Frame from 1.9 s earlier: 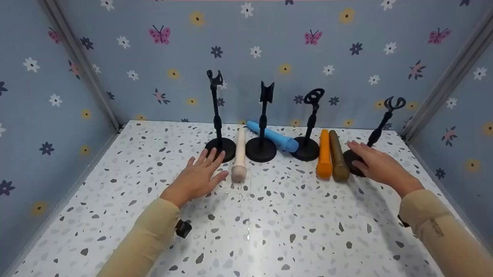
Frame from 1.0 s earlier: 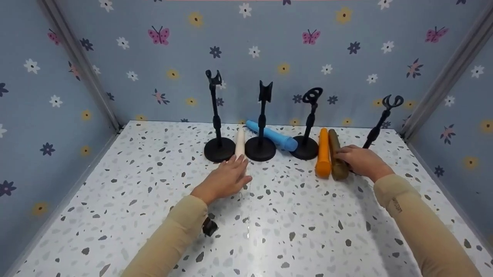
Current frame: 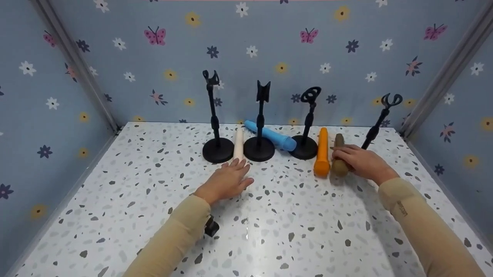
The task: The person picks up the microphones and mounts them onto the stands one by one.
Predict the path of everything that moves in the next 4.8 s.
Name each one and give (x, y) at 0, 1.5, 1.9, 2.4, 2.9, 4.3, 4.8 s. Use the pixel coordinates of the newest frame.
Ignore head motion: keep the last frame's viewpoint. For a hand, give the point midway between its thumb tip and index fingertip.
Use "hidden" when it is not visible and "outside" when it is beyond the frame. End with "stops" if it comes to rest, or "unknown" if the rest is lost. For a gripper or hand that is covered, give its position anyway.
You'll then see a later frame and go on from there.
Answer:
gold microphone: (339, 155) (340, 156) (345, 162) (349, 169) (341, 176) (344, 181) (343, 181)
left hand: (246, 169) (251, 163) (252, 157) (252, 144) (253, 130) (259, 117) (260, 121)
right hand: (332, 157) (320, 148) (324, 154) (325, 161) (318, 161) (320, 168) (319, 169)

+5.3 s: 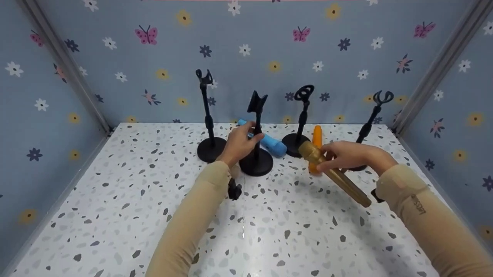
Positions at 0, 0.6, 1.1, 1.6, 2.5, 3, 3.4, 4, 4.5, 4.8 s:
gold microphone: (334, 174) (322, 158) (320, 163) (321, 164) (310, 133) (311, 130) (312, 125) (334, 84) (304, 90) (291, 94)
black microphone stand: (257, 135) (259, 141) (259, 140) (265, 143) (271, 149) stops
left hand: (257, 127) (261, 137) (260, 136) (266, 141) (272, 137) stops
right hand: (312, 162) (305, 141) (303, 148) (305, 149) (300, 123) (304, 113) (303, 112) (330, 75) (293, 82) (278, 86)

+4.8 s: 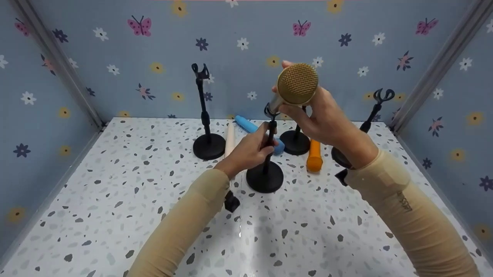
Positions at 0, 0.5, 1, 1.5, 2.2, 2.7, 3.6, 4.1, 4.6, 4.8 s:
gold microphone: (291, 91) (277, 85) (286, 94) (294, 96) (291, 94) (288, 94) (281, 101) (278, 100) stops
right hand: (278, 82) (264, 90) (269, 96) (272, 96) (272, 94) (269, 94) (267, 102) stops

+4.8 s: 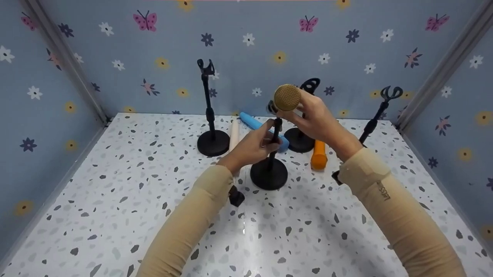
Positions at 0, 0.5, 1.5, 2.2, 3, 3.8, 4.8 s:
right hand: (273, 102) (288, 98) (269, 170) (270, 172) stops

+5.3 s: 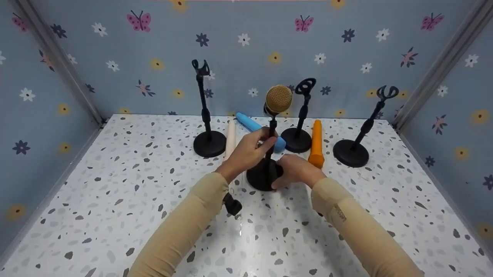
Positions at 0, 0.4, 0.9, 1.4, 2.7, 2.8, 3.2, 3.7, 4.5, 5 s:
gold microphone: (277, 101) (279, 100) (281, 92) (281, 87) (281, 83) stops
left hand: (271, 136) (271, 135) (273, 128) (273, 124) (272, 117) stops
right hand: (269, 176) (269, 175) (270, 177) (270, 177) (270, 176) (270, 177) (270, 175) (269, 175) (261, 143) (262, 143)

